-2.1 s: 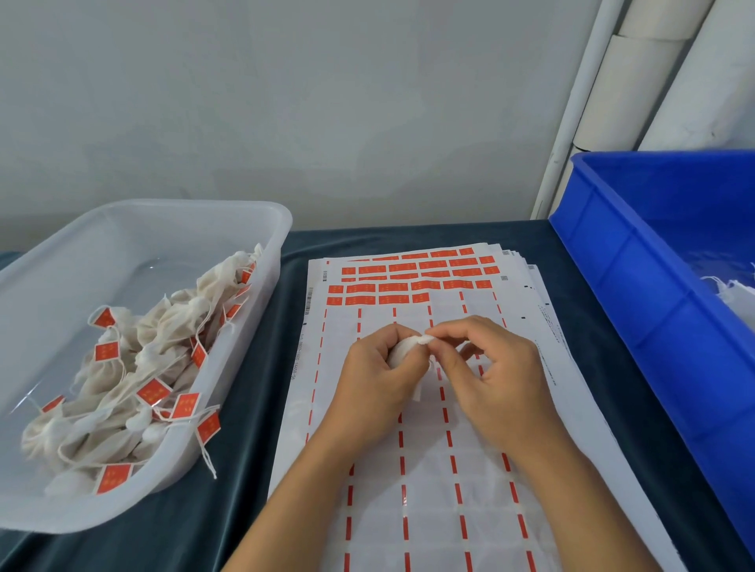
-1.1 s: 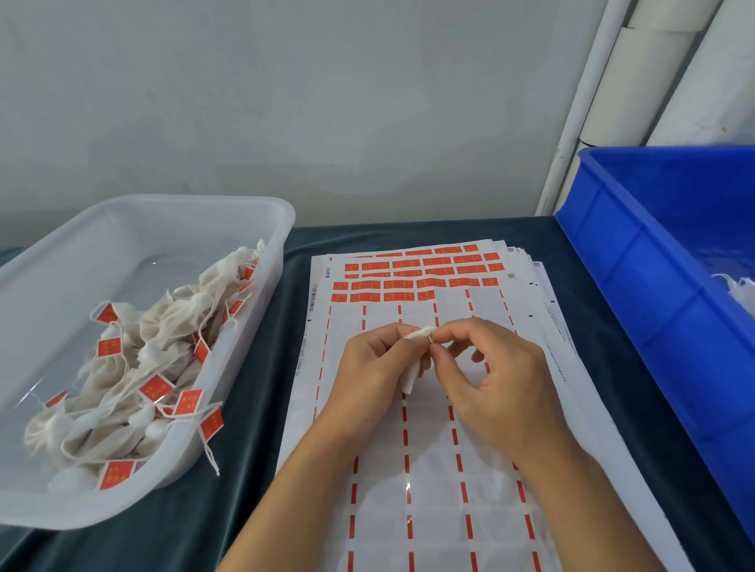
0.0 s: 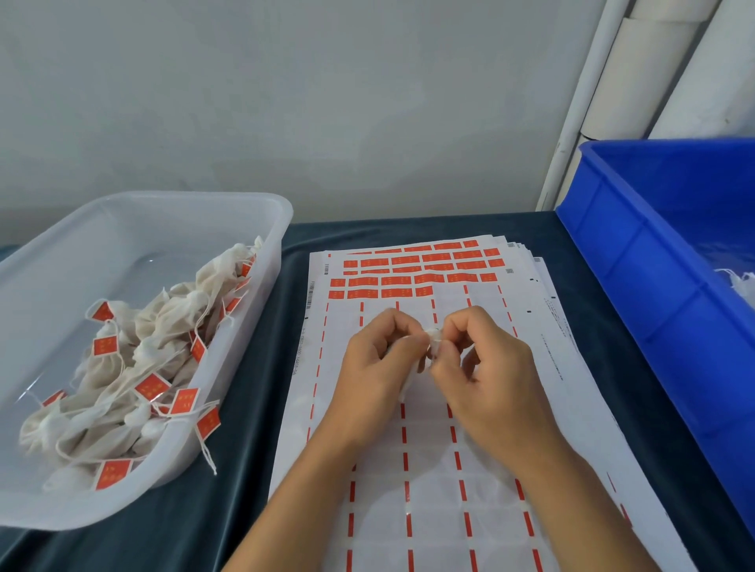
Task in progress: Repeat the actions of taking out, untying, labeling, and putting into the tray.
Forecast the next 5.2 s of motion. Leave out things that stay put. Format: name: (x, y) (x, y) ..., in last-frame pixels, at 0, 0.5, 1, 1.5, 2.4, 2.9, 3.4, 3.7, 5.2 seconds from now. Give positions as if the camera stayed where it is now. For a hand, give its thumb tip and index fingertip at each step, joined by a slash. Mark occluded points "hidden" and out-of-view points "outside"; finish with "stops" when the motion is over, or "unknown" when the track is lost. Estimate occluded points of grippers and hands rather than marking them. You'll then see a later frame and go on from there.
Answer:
white drawstring pouch: (422, 348) (423, 351) (402, 350) (400, 346) (414, 364) (414, 373) (429, 382) (426, 374) (421, 360)
left hand: (424, 333)/(432, 341) (415, 333)/(441, 343) (431, 331)/(443, 334) (427, 328)/(436, 326) (442, 343)/(453, 349) (430, 331)/(437, 339) (414, 330)/(424, 339) (404, 327)/(413, 335) (406, 318)/(413, 321)
right hand: (435, 344)/(440, 347) (461, 326)/(466, 334) (466, 318)/(460, 321) (453, 328)/(454, 320) (489, 311)/(488, 297) (496, 301)/(484, 290) (443, 292)/(458, 287) (416, 303)/(445, 288) (436, 323)/(451, 296)

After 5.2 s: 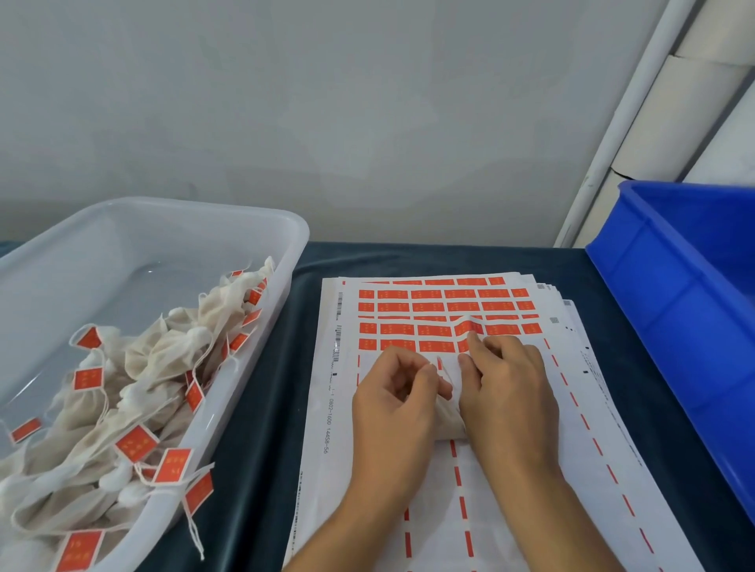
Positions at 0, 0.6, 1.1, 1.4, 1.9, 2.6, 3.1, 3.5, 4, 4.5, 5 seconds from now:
white drawstring pouch: (447, 420) (450, 419) (441, 409) (445, 412) (454, 418) (460, 460) (460, 465) (457, 467) (459, 468) (449, 463) (441, 466)
red sticker label: (457, 346) (457, 346) (437, 340) (481, 341) (537, 408) (531, 418) (515, 428) (503, 432) (500, 427) (482, 426) (480, 427)
left hand: (431, 368)/(441, 374) (428, 365)/(440, 371) (421, 359)/(433, 365) (424, 357)/(436, 364) (444, 356)/(455, 364) (447, 381)/(462, 396) (450, 387)/(466, 391) (450, 385)/(466, 392) (455, 390)/(473, 397) (446, 380)/(465, 401) (442, 378)/(464, 394)
right hand: (458, 369)/(476, 339) (459, 332)/(469, 325) (431, 338)/(448, 321) (484, 312)/(483, 311) (509, 372)/(508, 353) (508, 381)/(497, 381) (489, 404)/(478, 395) (485, 398)/(460, 394) (476, 395)/(461, 400) (483, 394)/(475, 395) (468, 407)/(455, 393)

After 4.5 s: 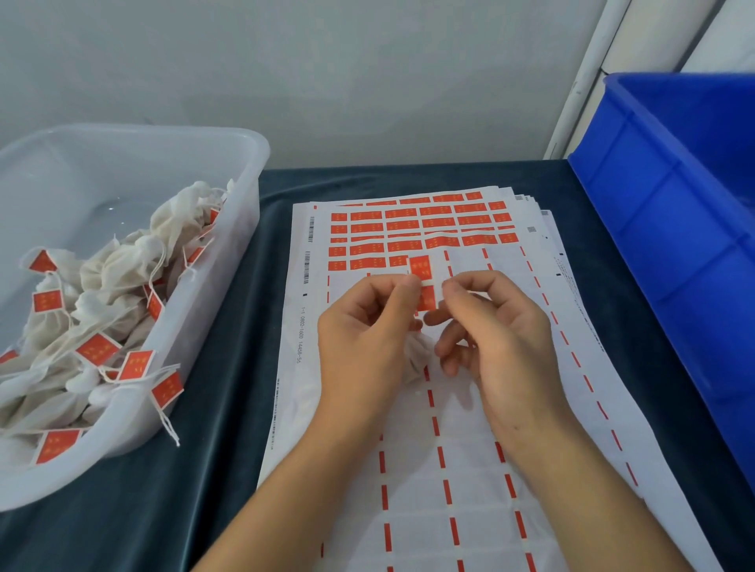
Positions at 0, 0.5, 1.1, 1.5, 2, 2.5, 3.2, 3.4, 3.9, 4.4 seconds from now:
white drawstring pouch: (415, 355) (407, 359) (415, 359) (416, 359) (417, 358) (395, 333) (397, 336) (397, 335) (394, 320) (392, 320)
red sticker label: (422, 283) (418, 284) (430, 295) (434, 294) (437, 296) (449, 295) (444, 294) (444, 295) (450, 305) (447, 305)
left hand: (412, 279)/(430, 296) (407, 278)/(428, 290) (425, 288)/(432, 300) (429, 288)/(432, 293) (428, 289)/(437, 293) (434, 300)/(422, 299) (437, 296)/(435, 280) (436, 296)/(434, 284) (433, 293)/(439, 296) (432, 291)/(438, 295)
right hand: (448, 289)/(441, 292) (432, 301)/(419, 290) (449, 294)/(436, 294) (453, 290)/(442, 293) (448, 296)/(440, 298) (458, 289)/(449, 297) (466, 281)/(453, 288) (469, 279)/(455, 283) stops

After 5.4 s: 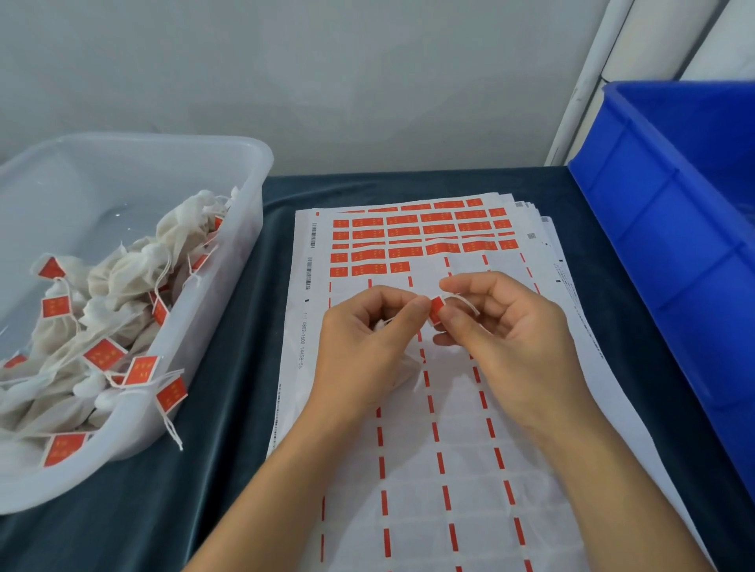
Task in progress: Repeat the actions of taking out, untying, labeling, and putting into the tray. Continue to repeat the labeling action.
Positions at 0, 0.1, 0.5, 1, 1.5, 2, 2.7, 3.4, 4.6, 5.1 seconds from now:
white drawstring pouch: (403, 363) (403, 363) (386, 330) (387, 330) (370, 338) outside outside outside stops
red sticker label: (436, 309) (437, 308) (441, 321) (442, 317) (436, 308) (305, 325) (90, 353) hidden hidden hidden
white drawstring pouch: hidden hidden hidden hidden hidden hidden hidden hidden outside (459, 264)
left hand: (420, 296)/(431, 305) (420, 295)/(432, 306) (429, 304)/(437, 319) (435, 308)/(440, 315) (413, 319)/(405, 324) (191, 305)/(183, 283) (83, 322)/(100, 300) (471, 377)/(479, 376) (573, 376)/(569, 332) (474, 289)/(439, 228)
right hand: (440, 310)/(443, 283) (437, 311)/(438, 285) (446, 304)/(436, 306) (448, 308)/(441, 312) (435, 308)/(436, 310) (195, 322)/(194, 319) (90, 293)/(91, 290) (476, 360)/(486, 383) outside (474, 219)/(461, 223)

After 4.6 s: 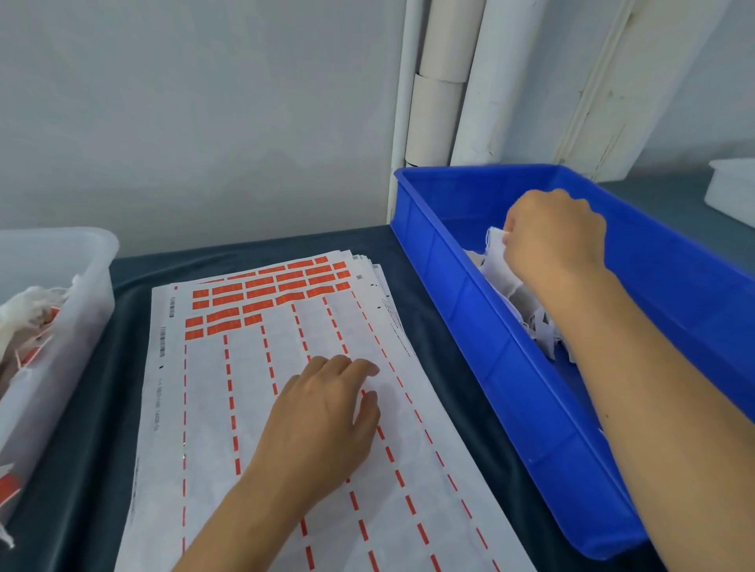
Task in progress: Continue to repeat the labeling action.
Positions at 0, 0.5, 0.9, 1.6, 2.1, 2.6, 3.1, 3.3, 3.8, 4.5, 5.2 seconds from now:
white drawstring pouch: (500, 259) (273, 317) (264, 369) (268, 352) (251, 372) (266, 386) (278, 400) (279, 397) (268, 389) (272, 384) (257, 374)
left hand: (381, 382)/(379, 351) (284, 334)/(259, 293) (253, 350)/(265, 362) (270, 375)/(289, 329) (270, 351)/(259, 337) (272, 361)/(270, 356) (292, 370)/(308, 387) (275, 367)/(301, 387) (269, 359)/(287, 370) (273, 360)/(292, 389) (284, 364)/(288, 376)
right hand: (526, 232)/(524, 230) (278, 284)/(269, 288) (277, 334)/(274, 328) (267, 343)/(269, 328) (279, 337)/(271, 334) (307, 323)/(302, 326) (346, 307)/(350, 318) (344, 304)/(346, 314) (312, 330)/(294, 295) (303, 331)/(300, 337) (272, 350)/(275, 349)

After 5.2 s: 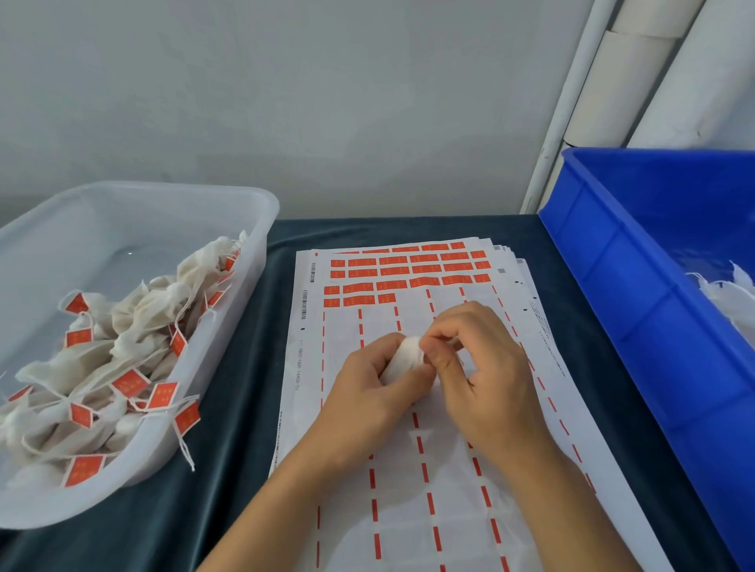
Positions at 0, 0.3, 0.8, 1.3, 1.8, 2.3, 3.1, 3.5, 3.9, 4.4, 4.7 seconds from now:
white drawstring pouch: (405, 360) (404, 367) (407, 369) (403, 360) (389, 354) (390, 354) (390, 356) (389, 358) (390, 358) (398, 364) (395, 365)
left hand: (434, 355)/(435, 369) (430, 357)/(433, 368) (420, 355)/(426, 362) (416, 349)/(426, 350) (408, 336)/(413, 339) (407, 342)/(418, 349) (407, 329)/(425, 356) (402, 338)/(423, 356) (408, 345)/(421, 367) (413, 349)/(428, 341) (402, 356)/(424, 348)
right hand: (428, 338)/(427, 337) (425, 341)/(420, 342) (427, 336)/(424, 339) (426, 337)/(421, 342) (414, 349)/(407, 350) (419, 343)/(411, 328) (422, 347)/(417, 337) (414, 354)/(417, 342) (414, 356)/(425, 352) (435, 339)/(432, 342) (446, 334)/(430, 344)

